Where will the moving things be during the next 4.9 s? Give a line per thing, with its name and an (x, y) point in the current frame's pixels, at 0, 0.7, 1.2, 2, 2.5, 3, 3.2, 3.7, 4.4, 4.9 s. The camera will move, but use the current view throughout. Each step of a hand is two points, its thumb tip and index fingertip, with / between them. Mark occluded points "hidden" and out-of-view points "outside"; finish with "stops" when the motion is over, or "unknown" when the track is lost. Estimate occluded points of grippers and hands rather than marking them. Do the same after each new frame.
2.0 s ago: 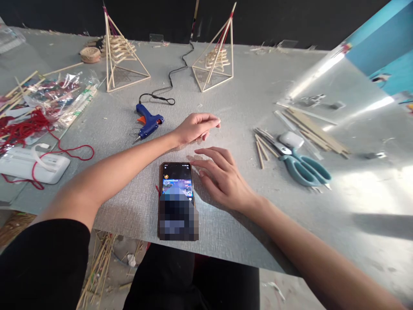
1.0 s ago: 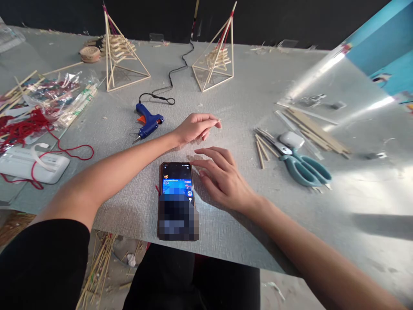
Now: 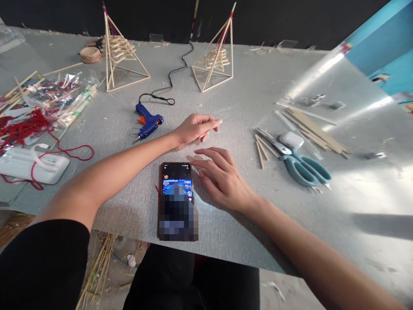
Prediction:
right hand: (202, 173)/(190, 165) (202, 173)/(190, 164) (202, 173)/(190, 165) (202, 173)/(189, 165) (191, 195)/(185, 163) (188, 206)/(182, 166) (188, 206)/(182, 167) (188, 205)/(182, 168) (192, 198)/(183, 168) (197, 197)/(185, 194)

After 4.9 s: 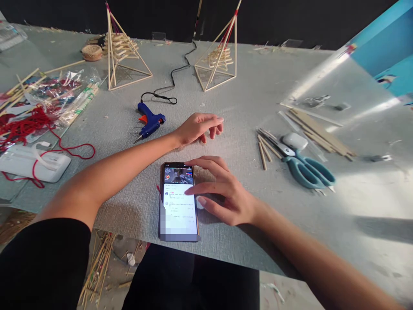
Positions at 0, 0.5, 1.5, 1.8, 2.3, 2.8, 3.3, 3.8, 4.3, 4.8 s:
left hand: (226, 120)/(220, 134) (223, 120)/(219, 134) (216, 120)/(219, 131) (216, 119)/(219, 131) (221, 120)/(220, 130) (223, 119)/(219, 130) (222, 120)/(218, 132) (220, 117)/(218, 131) (222, 114)/(219, 129) (216, 119)/(217, 130)
right hand: (199, 197)/(187, 195) (199, 203)/(184, 196) (197, 189)/(185, 188) (198, 192)/(183, 181) (198, 200)/(182, 196) (196, 209)/(178, 203) (200, 193)/(184, 190) (199, 197)/(184, 198) (198, 188)/(184, 187) (198, 207)/(181, 207)

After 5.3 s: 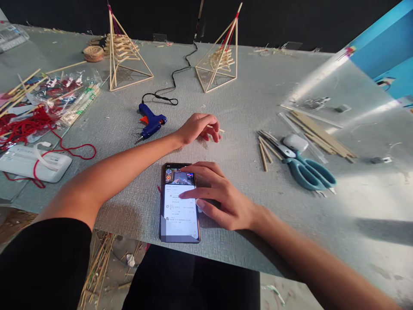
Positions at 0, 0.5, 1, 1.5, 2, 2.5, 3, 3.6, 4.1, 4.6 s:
short wooden stick: (221, 131) (222, 129) (222, 126) (221, 127) (221, 124) (218, 122) (219, 123) (217, 122) (214, 120) (213, 119)
left hand: (218, 119)/(216, 131) (216, 116)/(218, 130) (213, 123)/(218, 127) (215, 114)/(217, 126) (214, 114)/(219, 125) (220, 114)/(222, 123) stops
right hand: (198, 202)/(180, 199) (199, 196)/(182, 194) (201, 193)/(182, 188) (200, 193)/(182, 188) (200, 193)/(182, 188) (200, 200)/(184, 201) (201, 183)/(183, 180) (201, 181)/(184, 181) (204, 190)/(185, 189) (198, 206)/(179, 204)

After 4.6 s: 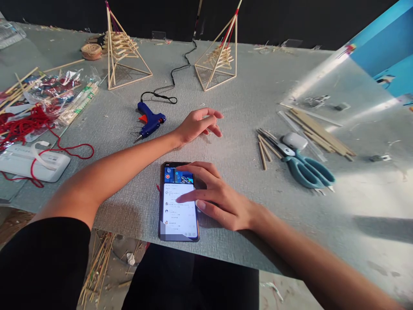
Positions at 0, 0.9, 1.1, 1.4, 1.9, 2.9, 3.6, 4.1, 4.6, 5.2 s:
short wooden stick: (212, 118) hidden hidden hidden (209, 129) (212, 133) (210, 137) (212, 142) hidden hidden
left hand: (219, 118)/(222, 119) (223, 116)/(221, 126) (222, 115)/(218, 130) (227, 114)/(215, 129) (220, 115)/(214, 129) (225, 125)/(218, 136) (226, 113)/(209, 133) (230, 125)/(219, 145) (230, 123)/(216, 145) (229, 120)/(217, 142)
right hand: (197, 204)/(178, 203) (203, 184)/(183, 183) (198, 200)/(181, 199) (196, 206)/(178, 203) (207, 177)/(187, 177) (207, 169)/(204, 145) (210, 166)/(211, 139) (211, 166)/(215, 135) (185, 201)/(209, 144) (193, 186)/(213, 141)

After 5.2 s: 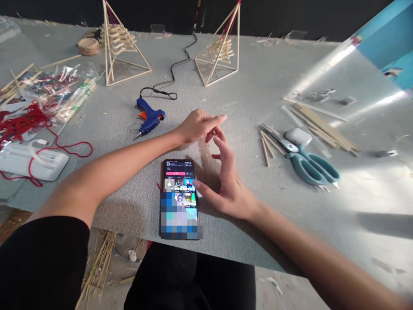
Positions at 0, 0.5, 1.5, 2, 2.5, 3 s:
left hand: (231, 115)/(218, 138) (229, 106)/(213, 131) (226, 100)/(212, 126) (221, 101)/(213, 124) (221, 99)/(216, 127) (222, 96)/(214, 127)
right hand: (194, 184)/(214, 138) (193, 196)/(181, 192) (201, 186)/(188, 183) (202, 186)/(190, 184) (200, 186)/(188, 169) (199, 188)/(188, 166)

